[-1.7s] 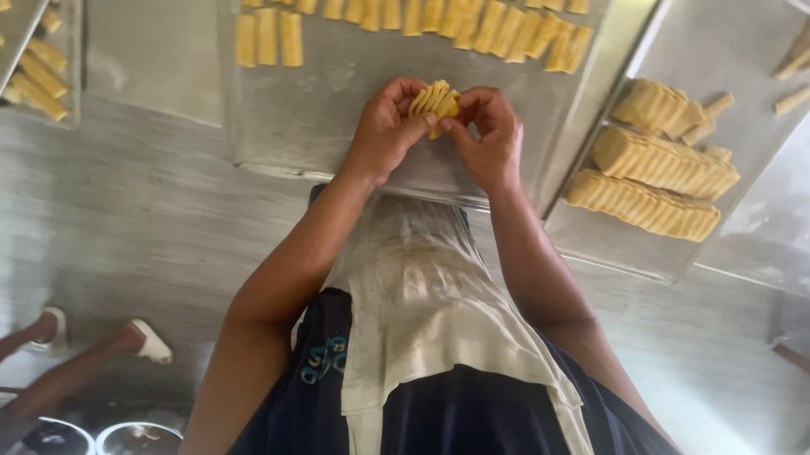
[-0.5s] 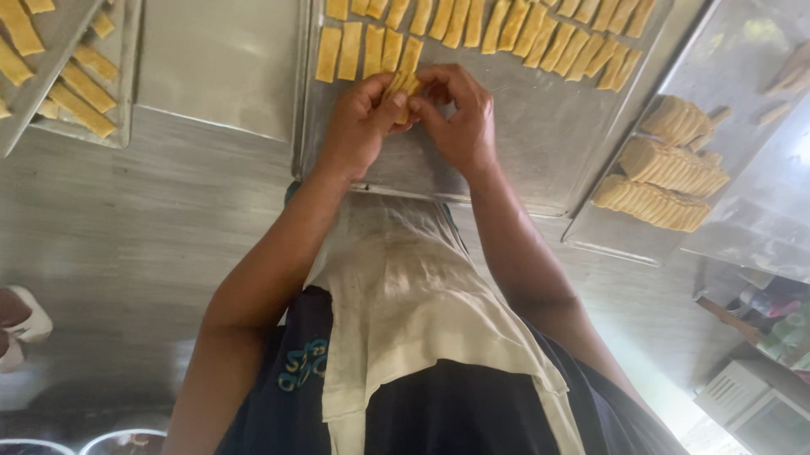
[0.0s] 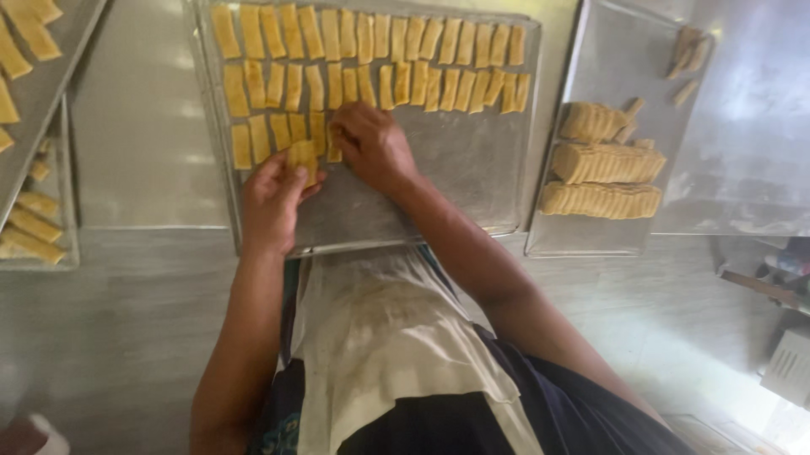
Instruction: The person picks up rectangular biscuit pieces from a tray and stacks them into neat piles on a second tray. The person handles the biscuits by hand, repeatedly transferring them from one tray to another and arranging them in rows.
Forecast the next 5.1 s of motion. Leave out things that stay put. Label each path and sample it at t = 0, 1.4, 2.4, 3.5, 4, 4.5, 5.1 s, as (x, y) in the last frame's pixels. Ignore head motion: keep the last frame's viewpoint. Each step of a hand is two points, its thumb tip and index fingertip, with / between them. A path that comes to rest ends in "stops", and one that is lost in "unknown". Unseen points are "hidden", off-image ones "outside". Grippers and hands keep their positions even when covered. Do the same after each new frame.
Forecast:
bunch of yellow biscuit strips: (302, 161) (346, 165) hidden hidden hidden hidden hidden
bunch of yellow biscuit strips: (610, 123) (610, 123) (617, 126) (576, 163) (355, 190) (390, 198) (384, 198)
yellow biscuit strip: (334, 142) (267, 185) stops
yellow biscuit strip: hidden (351, 134) (305, 165) stops
yellow biscuit strip: hidden hidden hidden hidden hidden (415, 151) (338, 150)
left hand: (299, 167)/(303, 151) (346, 174)/(347, 148) (456, 174)/(463, 154) (487, 149)/(487, 131) (360, 180)/(355, 161) (382, 192)/(383, 175) (371, 179)/(377, 166)
right hand: (340, 141)/(337, 127) (357, 131)/(362, 109) (549, 141)/(568, 100) (501, 156)/(514, 127) (374, 180)/(384, 166) (411, 164)/(411, 142) (413, 155)/(415, 145)

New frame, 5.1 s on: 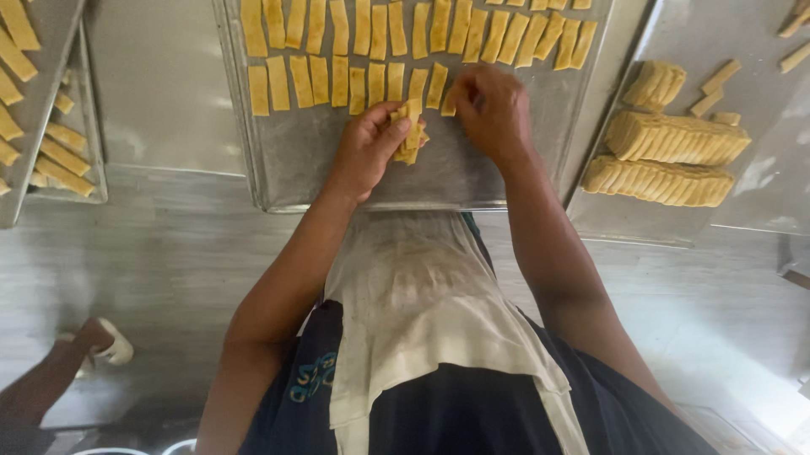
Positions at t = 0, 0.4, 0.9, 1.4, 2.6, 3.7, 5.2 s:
bunch of yellow biscuit strips: (408, 130) (401, 127) (381, 135) (377, 121) (388, 111) (337, 82) (363, 94)
yellow biscuit strip: (451, 101) (376, 84) stops
yellow biscuit strip: hidden (419, 127) (378, 90) stops
yellow biscuit strip: hidden hidden hidden (420, 87) (402, 95) stops
yellow biscuit strip: hidden hidden hidden hidden hidden (447, 140) (443, 94)
left hand: (405, 118)/(414, 104) (403, 113)/(412, 95) (401, 118)/(410, 99) (386, 120)/(400, 87) (390, 111)/(396, 73) (354, 73)/(349, 41) (371, 82)/(377, 83)
right hand: (456, 97)/(460, 85) (433, 131)/(442, 116) (414, 124)/(415, 102) (441, 91)/(446, 64) (443, 87)/(449, 65) (450, 133)/(457, 106) (475, 107)/(484, 86)

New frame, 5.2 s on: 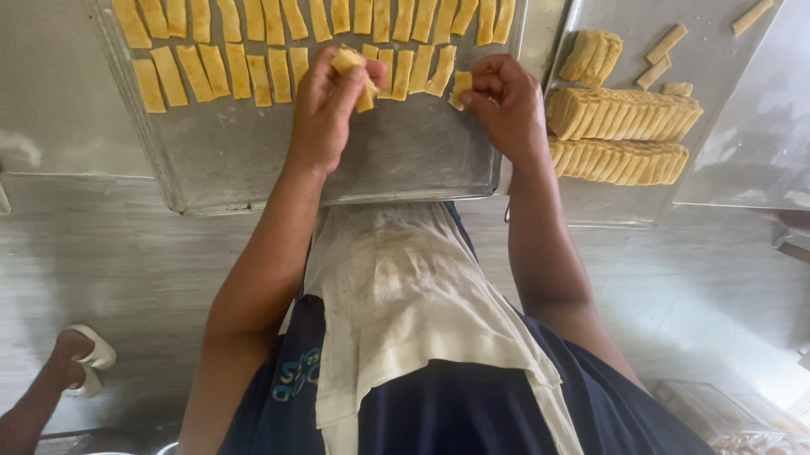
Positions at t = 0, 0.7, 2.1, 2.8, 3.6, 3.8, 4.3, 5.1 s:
bunch of yellow biscuit strips: (356, 76) (425, 107) hidden hidden hidden hidden hidden hidden
yellow biscuit strip: (461, 88) (385, 60) stops
yellow biscuit strip: hidden hidden (474, 84) (439, 75) stops
yellow biscuit strip: hidden hidden (446, 116) (321, 94) (173, 150) (153, 128) (148, 103) (31, 118)
yellow biscuit strip: (653, 72) (653, 72) (653, 72) (602, 76) (423, 65) (217, 133) (42, 103) (42, 103)
yellow biscuit strip: (666, 43) (666, 43) (666, 43) (666, 43) (430, 57) (241, 122) (159, 123) (98, 121)
left hand: (362, 68)/(368, 68) (423, 103)/(431, 83) (436, 125)/(440, 110) (311, 103)/(311, 87) (191, 140)/(169, 122) (176, 116)/(156, 102) (206, 101)/(187, 89) (187, 96)/(183, 90)
right hand: (468, 91)/(477, 68) (444, 107)/(452, 99) (472, 76)/(481, 63) (600, 69)/(611, 55) (477, 45)/(478, 29) (312, 110)/(308, 96) (245, 102)/(234, 82) (562, 39)/(573, 36)

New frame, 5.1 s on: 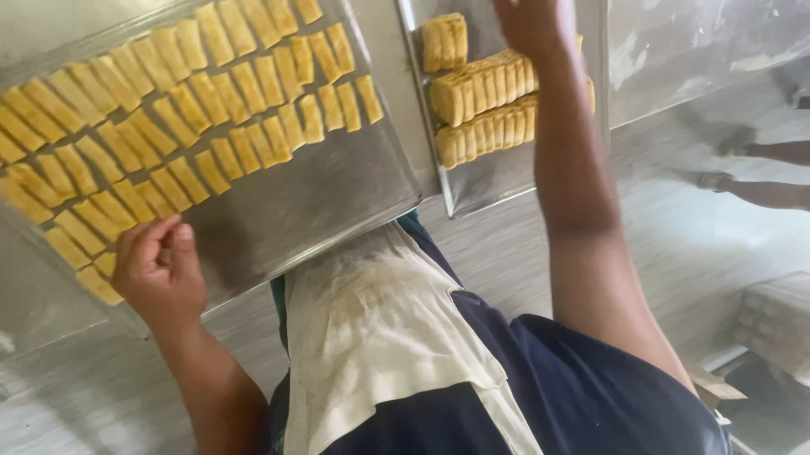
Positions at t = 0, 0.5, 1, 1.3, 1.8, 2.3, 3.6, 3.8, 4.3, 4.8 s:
bunch of yellow biscuit strips: hidden hidden (419, 4) (284, 170) (272, 214) (261, 214) (282, 193) (297, 187) (303, 187) hidden
yellow biscuit strip: hidden hidden hidden hidden hidden (236, 219) (183, 236) stops
left hand: (183, 228)/(178, 224) (232, 252)/(185, 225) (247, 225)/(217, 210) (284, 190)/(279, 161) (277, 211)/(283, 204) (249, 209)/(260, 196) (279, 201)/(276, 174) (299, 197)/(297, 174) (305, 204)/(297, 173) (265, 203)/(260, 197)

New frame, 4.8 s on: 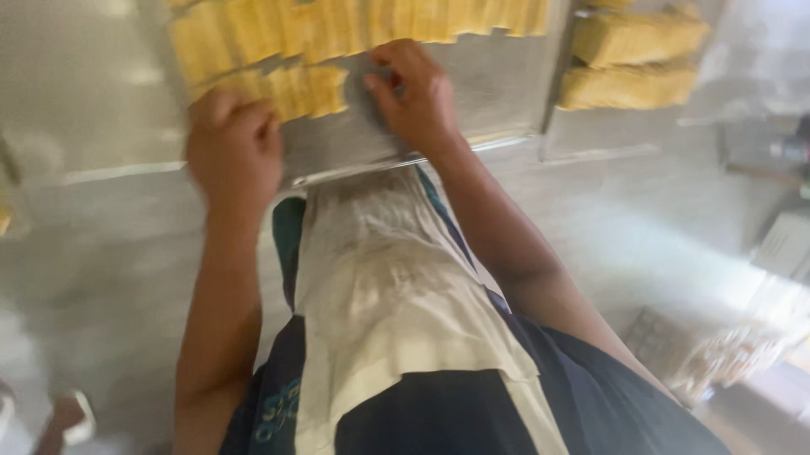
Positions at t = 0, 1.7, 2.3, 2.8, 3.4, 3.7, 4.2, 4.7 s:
bunch of yellow biscuit strips: hidden outside (292, 97) (211, 117) (309, 116) (287, 106) (294, 98) (231, 100)
yellow biscuit strip: hidden hidden hidden (234, 148) (195, 124) stops
left hand: (272, 123)/(269, 114) (367, 133)/(356, 96) (282, 96)/(277, 88) (207, 120)/(200, 112) (304, 123)/(300, 114) (289, 112)/(285, 107) (286, 109)/(290, 103) (223, 99)/(234, 97)
right hand: (377, 77)/(380, 55) outside (322, 105)/(317, 70) (311, 96)/(305, 73) (327, 85)/(317, 64) (317, 91)/(309, 73) (307, 105)/(300, 74) (340, 136)/(324, 120)

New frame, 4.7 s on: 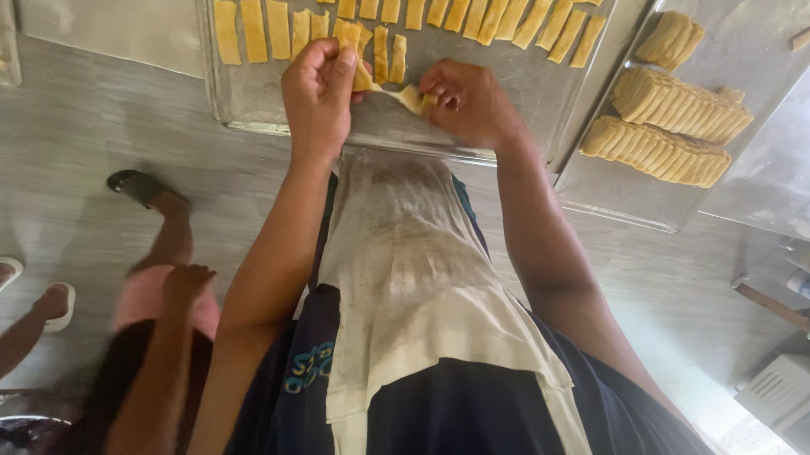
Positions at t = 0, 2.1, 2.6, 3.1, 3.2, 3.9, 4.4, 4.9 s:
yellow biscuit strip: (411, 99) (443, 85) (443, 85) (443, 85) (443, 85) hidden hidden hidden
small bunch of yellow biscuit strips: hidden (690, 101) (741, 80) outside (747, 37) (405, 82) (394, 96) (394, 96)
stack of yellow biscuit strips: (671, 39) (671, 39) (671, 39) (671, 39) (671, 39) (671, 39) (671, 39) (620, 56)
left hand: (347, 49)/(355, 51) (422, 113)/(420, 84) (410, 121)/(403, 92) (372, 113)/(366, 91) (376, 105)/(370, 84) (400, 90)/(398, 78) (453, 103)/(456, 83) (556, 72)/(565, 53)
right hand: (431, 119)/(423, 100) (666, 95)/(676, 92) unknown

